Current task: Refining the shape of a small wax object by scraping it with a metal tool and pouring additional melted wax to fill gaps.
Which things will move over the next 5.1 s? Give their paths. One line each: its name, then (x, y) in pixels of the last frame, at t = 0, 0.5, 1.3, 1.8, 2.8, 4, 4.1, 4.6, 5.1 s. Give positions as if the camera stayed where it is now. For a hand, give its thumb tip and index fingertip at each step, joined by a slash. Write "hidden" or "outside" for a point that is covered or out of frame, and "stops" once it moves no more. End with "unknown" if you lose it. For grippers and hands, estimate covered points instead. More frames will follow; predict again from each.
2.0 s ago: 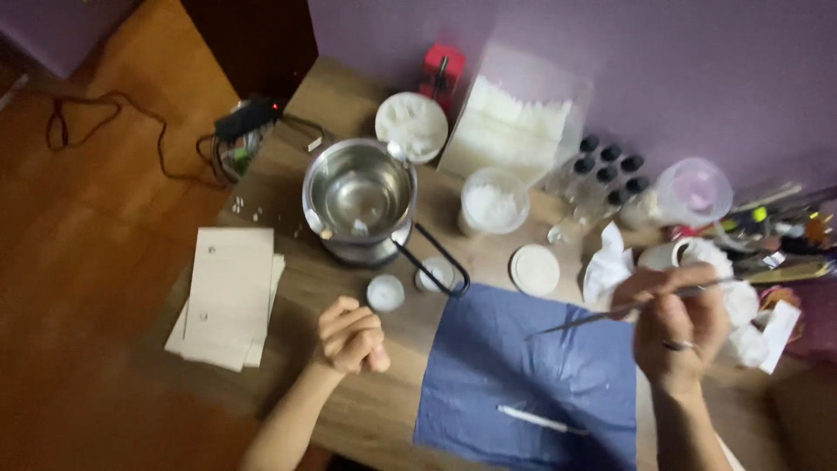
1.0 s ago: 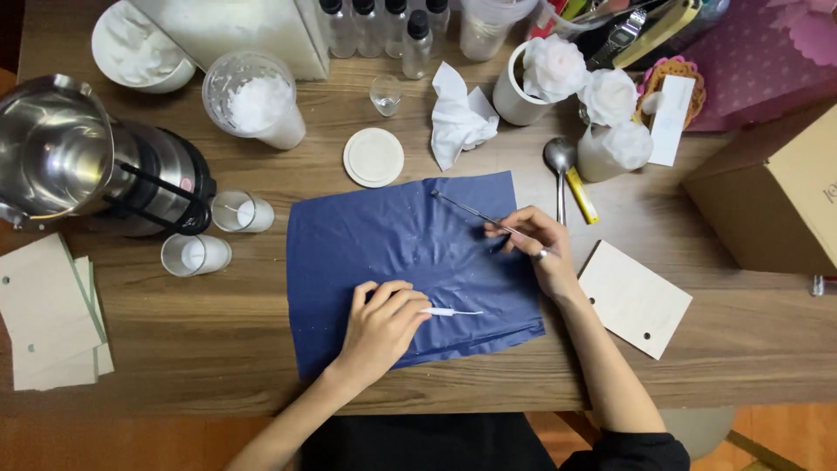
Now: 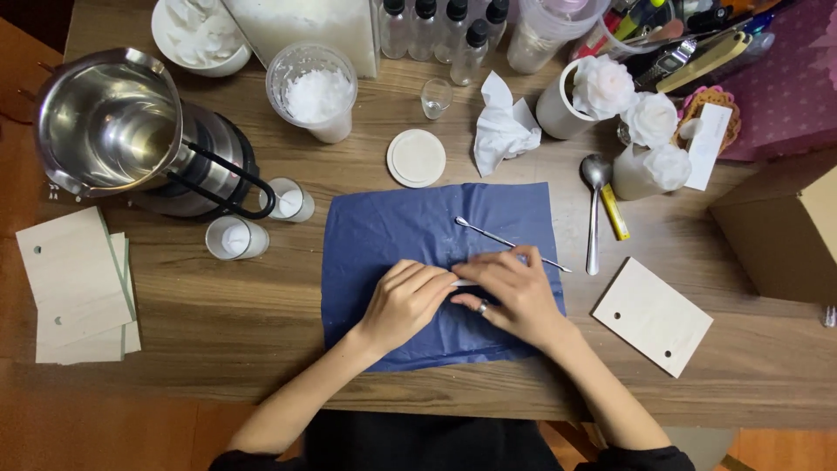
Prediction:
thin white wax stick with wick: (455, 283) (448, 278) (460, 280) (459, 279) (457, 280) (439, 293) (439, 293) (448, 286) (449, 295)
left hand: (453, 280)/(461, 278) (447, 281)/(454, 266) (447, 283)/(459, 281) (448, 283)/(456, 274) (450, 282)/(456, 278) (477, 366)/(454, 283) (480, 365)/(450, 278) (475, 343)/(450, 267) (472, 362)/(450, 291)
right hand: (458, 297)/(454, 272) (466, 284)/(465, 275) (464, 285)/(465, 277) (472, 284)/(472, 278) (465, 284)/(461, 274) (521, 241)/(525, 225) (520, 244)/(523, 224) (460, 302)/(453, 269) (451, 298)/(444, 260)

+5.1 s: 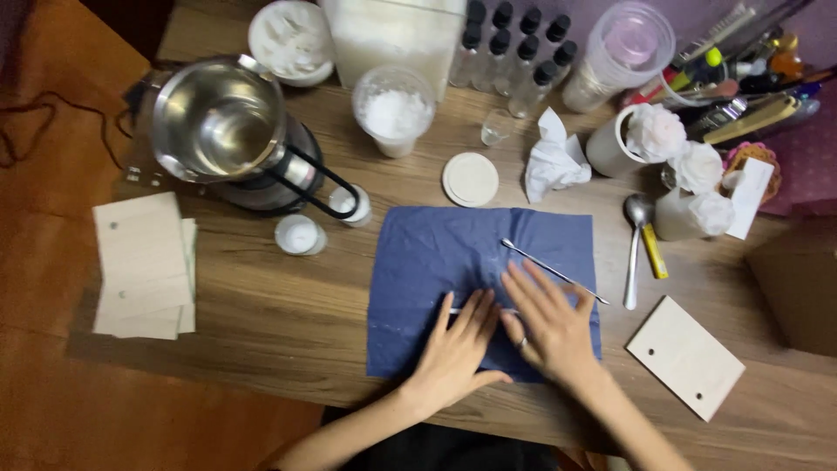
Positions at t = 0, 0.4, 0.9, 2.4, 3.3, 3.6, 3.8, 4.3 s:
steel melting pot with black handle: (220, 122) (220, 122) (212, 136) (513, 180) (512, 210) (491, 227) (511, 233) (529, 221)
left hand: (510, 380)/(495, 307) (496, 360)/(504, 291) (480, 360)/(486, 302) (480, 355)/(488, 295) (489, 356)/(491, 311) (480, 368)/(479, 322) (493, 362)/(495, 305) (486, 348)/(477, 290)
right hand: (504, 313)/(502, 276) (343, 152)/(333, 156) (266, 160)/(267, 187) (541, 267)/(542, 256) (549, 292)/(545, 273) (527, 305)/(523, 290) (536, 315)/(536, 295) (551, 306)/(549, 287)

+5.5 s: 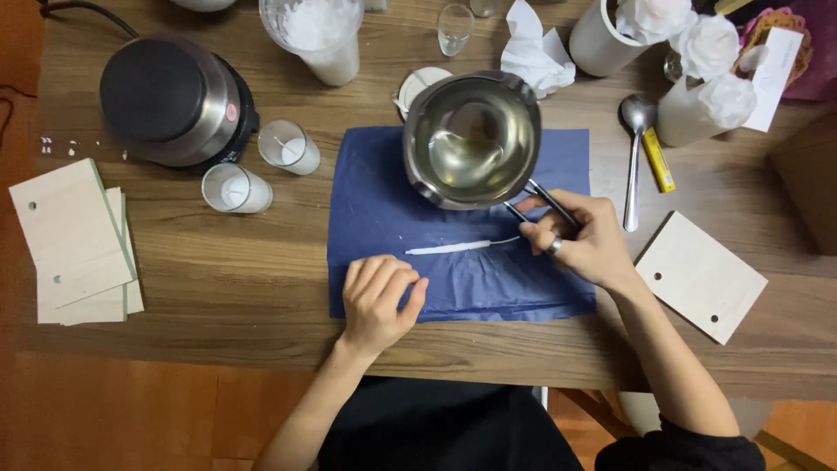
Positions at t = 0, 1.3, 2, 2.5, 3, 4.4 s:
steel melting pot with black handle: (471, 140) (459, 166) stops
left hand: (427, 279)/(418, 284) (404, 251)/(406, 253) stops
right hand: (524, 229)/(521, 209) (518, 240)/(518, 224) (523, 240)/(520, 221) (524, 238)/(524, 219) (522, 236)/(522, 221) (524, 238)/(529, 228)

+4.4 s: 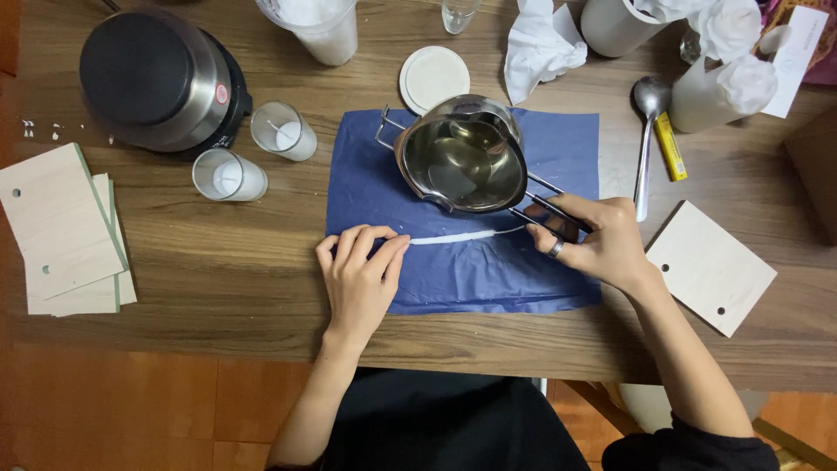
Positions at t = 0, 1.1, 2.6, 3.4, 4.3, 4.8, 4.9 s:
steel melting pot with black handle: (462, 156) (457, 159) (466, 161) (472, 164) (499, 167) (489, 168) (487, 169)
right hand: (530, 228)/(535, 218) (529, 231)/(534, 219) (535, 233)/(540, 220) (542, 238)/(547, 226) (566, 245)/(573, 235) (559, 244)/(566, 232) (556, 244)/(564, 232)

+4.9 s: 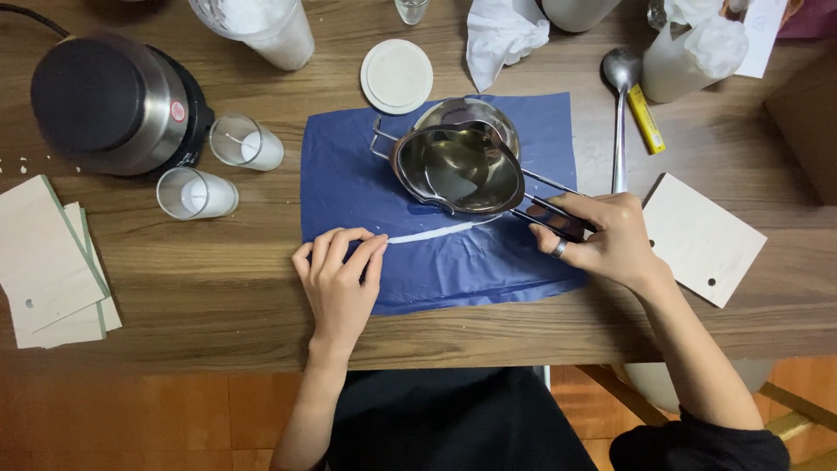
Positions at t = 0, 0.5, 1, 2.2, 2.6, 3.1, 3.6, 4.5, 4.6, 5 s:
steel melting pot with black handle: (458, 160) (462, 158) (486, 154) (483, 161) (510, 155) (519, 144) (514, 144) (504, 146) stops
left hand: (381, 242)/(385, 243) (381, 241)/(385, 242) (383, 242)/(387, 243) (380, 241)/(384, 242) (379, 239)/(387, 241) (403, 242)/(417, 243) (409, 243)/(415, 246) (412, 252)/(418, 241) (410, 251)/(419, 239) (439, 281)/(428, 238)
right hand: (534, 230)/(541, 217) (538, 228)/(547, 218) (559, 229)/(566, 217) (556, 234)/(561, 223) (575, 233)/(579, 220) (573, 226)/(578, 210) (568, 224)/(573, 210) (555, 229)/(560, 207) stops

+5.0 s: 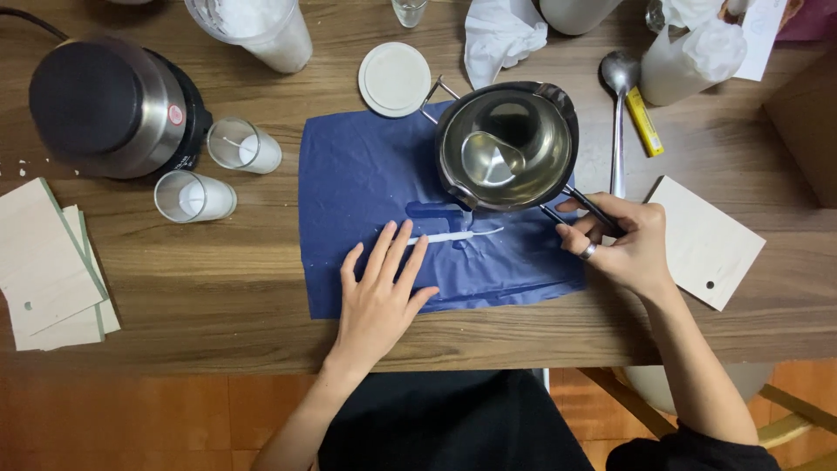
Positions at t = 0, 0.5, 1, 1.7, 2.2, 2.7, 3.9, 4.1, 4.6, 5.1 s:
thin white wax stick with wick: (435, 238) (438, 238) (434, 238) (429, 237) (429, 237) (429, 237) (438, 242) (439, 243) (445, 246) (454, 250)
steel melting pot with black handle: (506, 147) (501, 146) (498, 144) (167, 107) outside outside (32, 64) stops
left hand: (439, 284)/(428, 241) (441, 291)/(428, 240) (408, 262)/(406, 244) (403, 271)/(399, 246) (392, 276)/(390, 259) (389, 274)/(389, 260) (419, 249)/(417, 241) (420, 248)/(420, 241) (420, 248)/(422, 243) (424, 247)/(429, 243)
right hand: (557, 231)/(561, 208) (552, 231)/(557, 208) (548, 230)/(552, 208) (323, 191)/(315, 176) (88, 127)/(91, 119) (76, 119)/(102, 126) (504, 233)/(509, 235) (503, 233)/(507, 239) (506, 239)/(509, 242) (513, 237)/(515, 239)

